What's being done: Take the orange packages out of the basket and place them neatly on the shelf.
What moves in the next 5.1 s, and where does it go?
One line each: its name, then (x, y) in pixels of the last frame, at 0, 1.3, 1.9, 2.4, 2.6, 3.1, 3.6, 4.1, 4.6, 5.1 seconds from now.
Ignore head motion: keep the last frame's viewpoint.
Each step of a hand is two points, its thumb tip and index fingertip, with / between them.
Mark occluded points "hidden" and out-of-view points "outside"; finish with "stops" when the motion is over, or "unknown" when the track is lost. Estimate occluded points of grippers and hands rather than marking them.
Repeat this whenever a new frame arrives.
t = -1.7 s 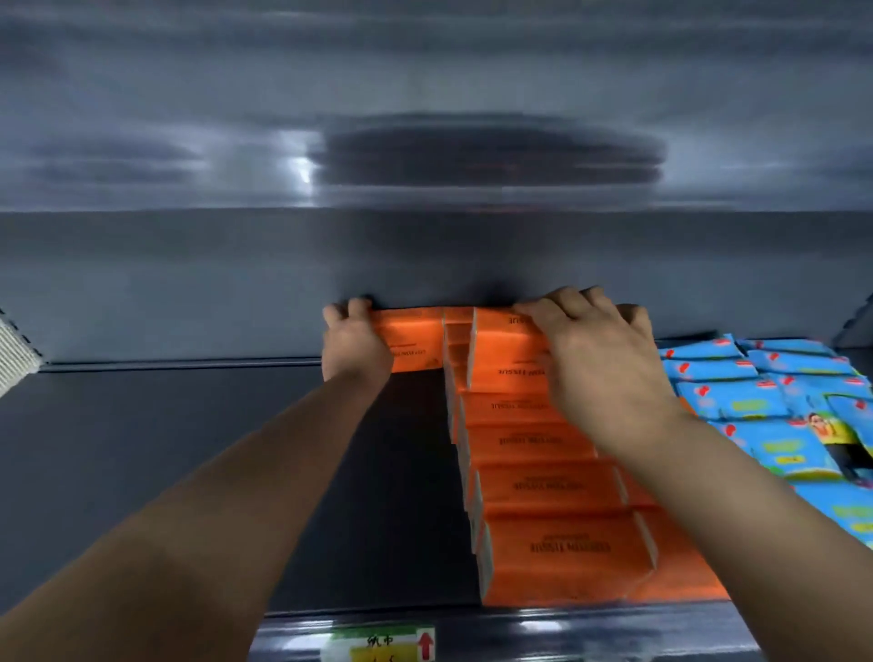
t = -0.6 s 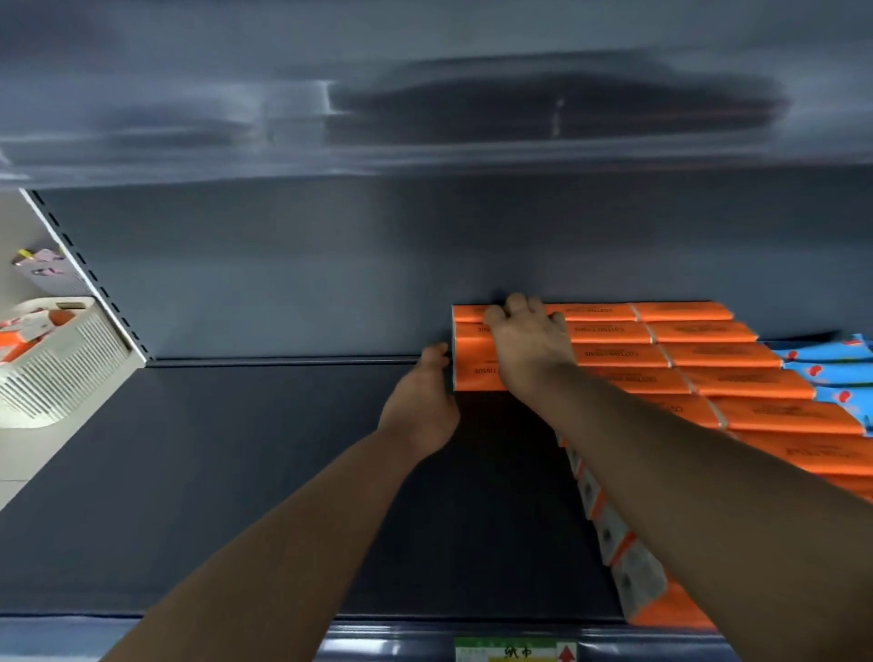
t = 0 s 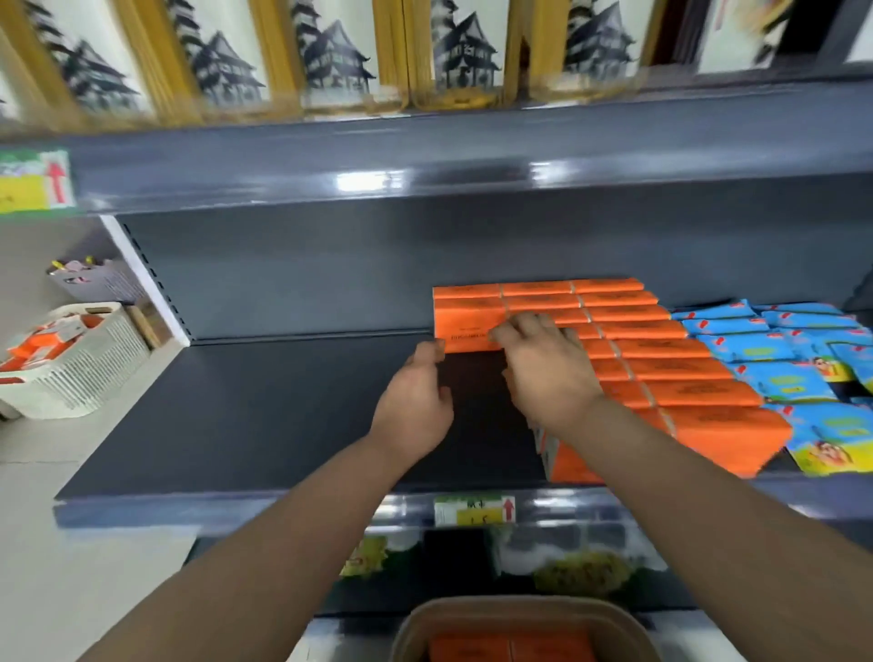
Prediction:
orange tissue pack: hidden outside outside outside (479, 571) (466, 426) (472, 343) (468, 340) (467, 318) (467, 318)
orange tissue pack: hidden outside outside outside (600, 575) (587, 381) (578, 337) (543, 317) (464, 350) (470, 359)
left hand: (437, 387)/(441, 342) outside outside outside (462, 620)/(465, 561) (443, 427)/(454, 388) (452, 344)/(465, 313) (427, 337)/(435, 300) (414, 368)/(431, 350) (426, 371)/(424, 345)
right hand: (518, 368)/(492, 330) outside outside outside (644, 625)/(627, 554) (633, 393)/(612, 347) (623, 326)/(594, 284) (574, 309)/(554, 267) (489, 343)/(465, 309) (497, 356)/(475, 320)

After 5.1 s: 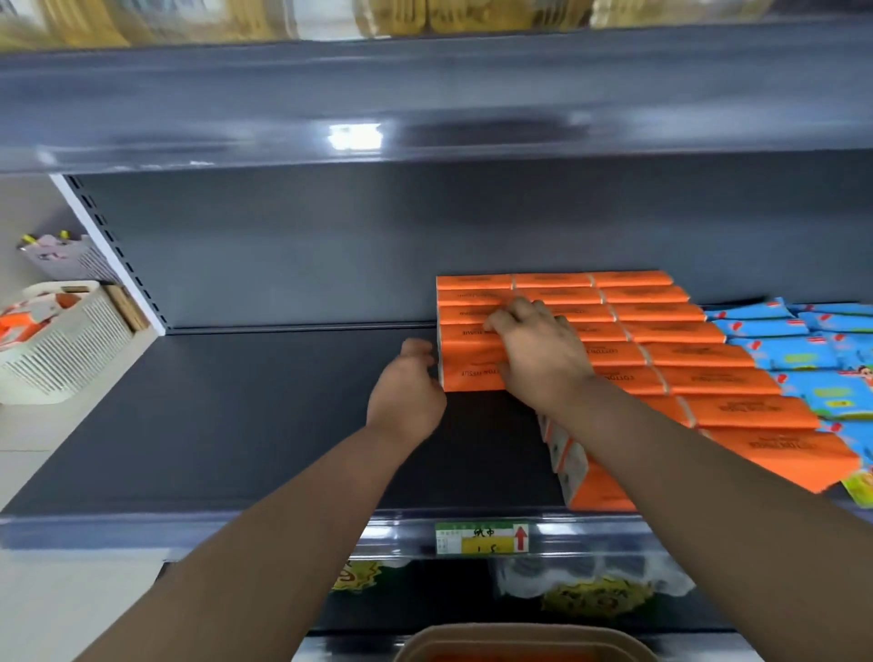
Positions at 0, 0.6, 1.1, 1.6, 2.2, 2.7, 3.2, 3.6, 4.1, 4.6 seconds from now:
orange tissue pack: (600, 480) (600, 480) (652, 483) (665, 474) (645, 496) stops
left hand: (429, 374)/(427, 343) (456, 551)/(482, 508) (502, 626)/(526, 571) (526, 544)/(537, 494) outside outside outside outside outside outside
right hand: (511, 358)/(486, 316) (572, 566)/(544, 514) (620, 577)/(560, 512) (594, 515)/(573, 438) outside outside outside outside outside outside

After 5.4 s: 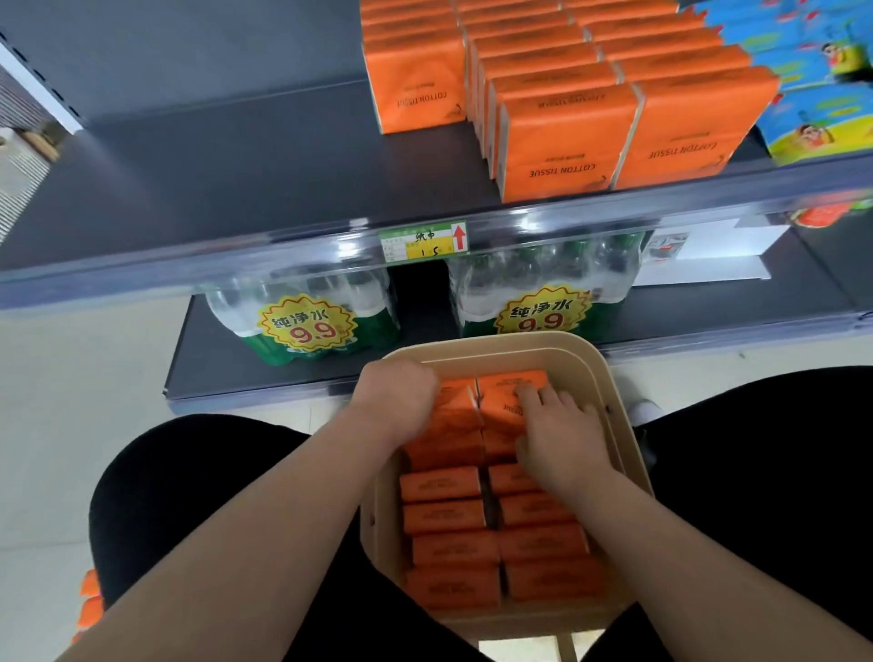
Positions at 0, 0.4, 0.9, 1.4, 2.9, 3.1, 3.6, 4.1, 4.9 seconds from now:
orange tissue pack: (445, 407) (444, 415) (454, 405) (437, 233) (415, 63) stops
orange tissue pack: (511, 408) (515, 427) (519, 402) (553, 237) outside (392, 59) (418, 123) (427, 116) (427, 116)
left hand: (419, 391)/(421, 393) (430, 417)/(429, 386) (433, 409)/(440, 378) (422, 261)/(402, 199) (353, 92)/(340, 26) (310, 106)/(306, 41) (363, 146)/(368, 94) (345, 185)/(355, 128) (438, 443)/(447, 431)
right hand: (521, 429)/(517, 387) (534, 430)/(518, 400) (545, 412)/(526, 380) (611, 274)/(583, 195) outside (427, 41)/outside (442, 95)/(402, 36) (453, 144)/(413, 92) (542, 420)/(519, 401)

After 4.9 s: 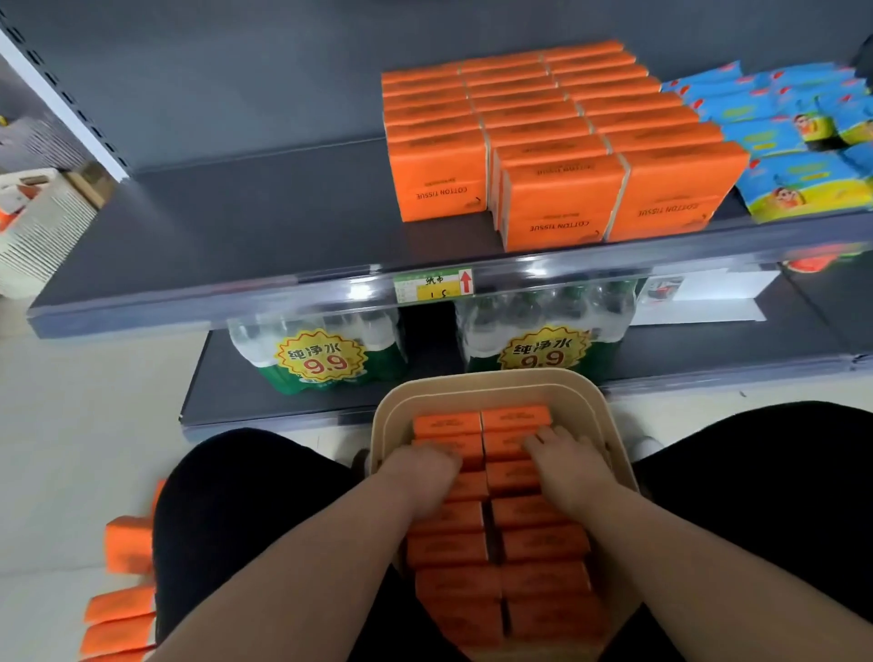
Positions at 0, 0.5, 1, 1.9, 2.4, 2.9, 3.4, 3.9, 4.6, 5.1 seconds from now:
orange tissue pack: (458, 486) (458, 486) (458, 486) (460, 483) (465, 471) (454, 494) (449, 301) (446, 192) (437, 171) (437, 171)
orange tissue pack: (518, 475) (512, 478) (509, 462) (517, 477) (519, 470) (522, 499) (538, 328) (567, 327) (525, 329) (430, 204)
left hand: (443, 476)/(452, 464) (442, 474)/(450, 463) (441, 473)/(449, 464) (454, 468)/(456, 469) (467, 468)/(468, 448) (435, 497)/(446, 468) (432, 310)/(420, 272) (409, 196)/(421, 155) (391, 245)/(397, 200) (351, 311)/(359, 272)
right hand: (543, 456)/(521, 436) (523, 468)/(511, 452) (521, 457)/(508, 440) (532, 483)/(520, 450) (533, 479)/(523, 445) (542, 498)/(522, 466) (576, 336)/(545, 283) (594, 327)/(566, 278) (547, 327)/(522, 278) (463, 203)/(418, 146)

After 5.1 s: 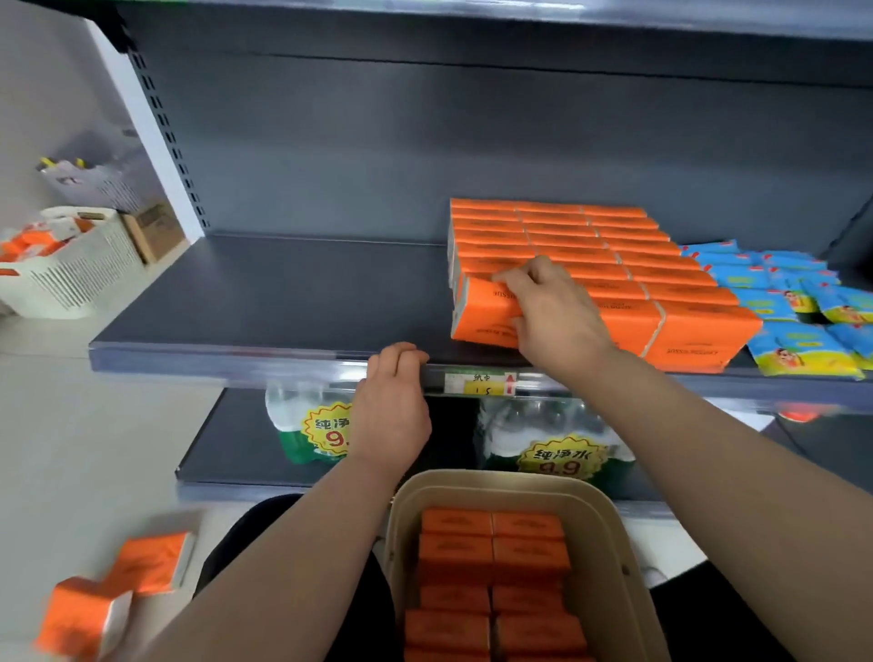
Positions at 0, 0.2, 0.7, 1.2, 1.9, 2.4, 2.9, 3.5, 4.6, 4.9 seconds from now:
orange tissue pack: (454, 598) (454, 598) (454, 598) (454, 598) (454, 598) (460, 597) (455, 623) (467, 522) (395, 263) (404, 229)
orange tissue pack: (527, 599) (527, 599) (527, 599) (527, 599) (522, 601) (523, 605) (527, 608) (531, 554) (519, 221) (515, 211)
left hand: (407, 395)/(420, 360) (404, 391)/(418, 355) (419, 389)/(430, 356) (444, 436)/(472, 417) (468, 564)/(475, 558) (451, 605)/(457, 602) (454, 610)/(461, 596) (451, 539)/(455, 507) (372, 253)/(374, 232) (380, 216)/(387, 201)
right hand: (528, 319)/(497, 268) (528, 319)/(489, 277) (534, 331)/(489, 273) (557, 484)/(521, 432) (542, 608)/(525, 589) (545, 590)/(528, 567) (554, 594)/(535, 564) (566, 566)/(546, 534) (558, 212)/(532, 176) (548, 202)/(521, 159)

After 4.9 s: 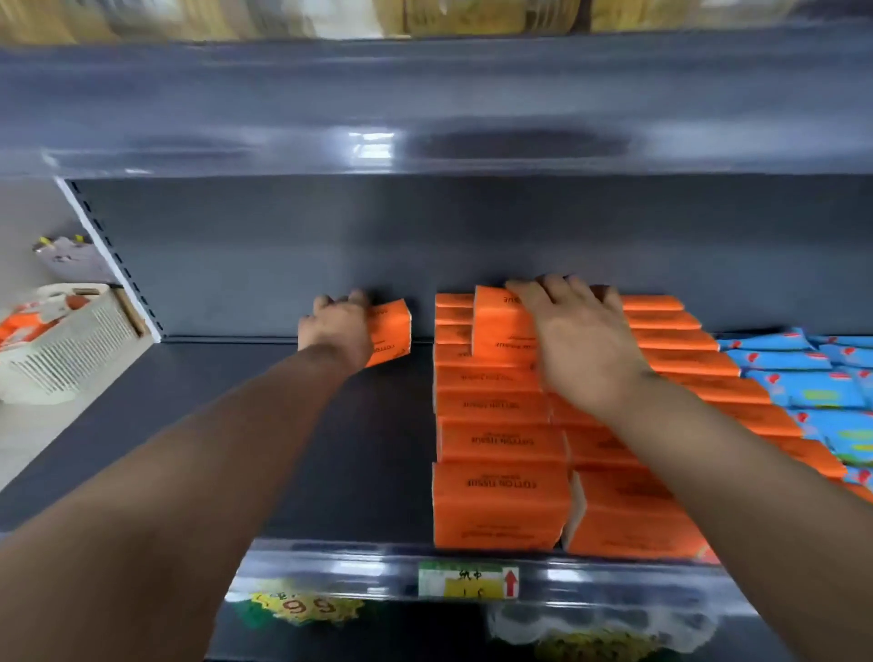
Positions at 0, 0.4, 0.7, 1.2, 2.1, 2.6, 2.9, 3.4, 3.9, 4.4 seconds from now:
orange tissue pack: (382, 332) (404, 324) (402, 324) (390, 298) (390, 298) (390, 298) (390, 298) (390, 298) hidden hidden
orange tissue pack: (511, 325) (511, 326) (478, 307) (380, 332) (392, 341) stops
left hand: (346, 330)/(356, 306) (371, 314)/(385, 285) (354, 323)/(362, 284) (308, 344)/(317, 311) (327, 401)/(343, 375) (393, 660)/(430, 606) outside outside outside outside
right hand: (553, 326)/(513, 270) (541, 339)/(516, 288) (508, 315)/(481, 265) (393, 329)/(368, 295) (440, 384)/(415, 333) outside/(466, 596) outside outside outside outside

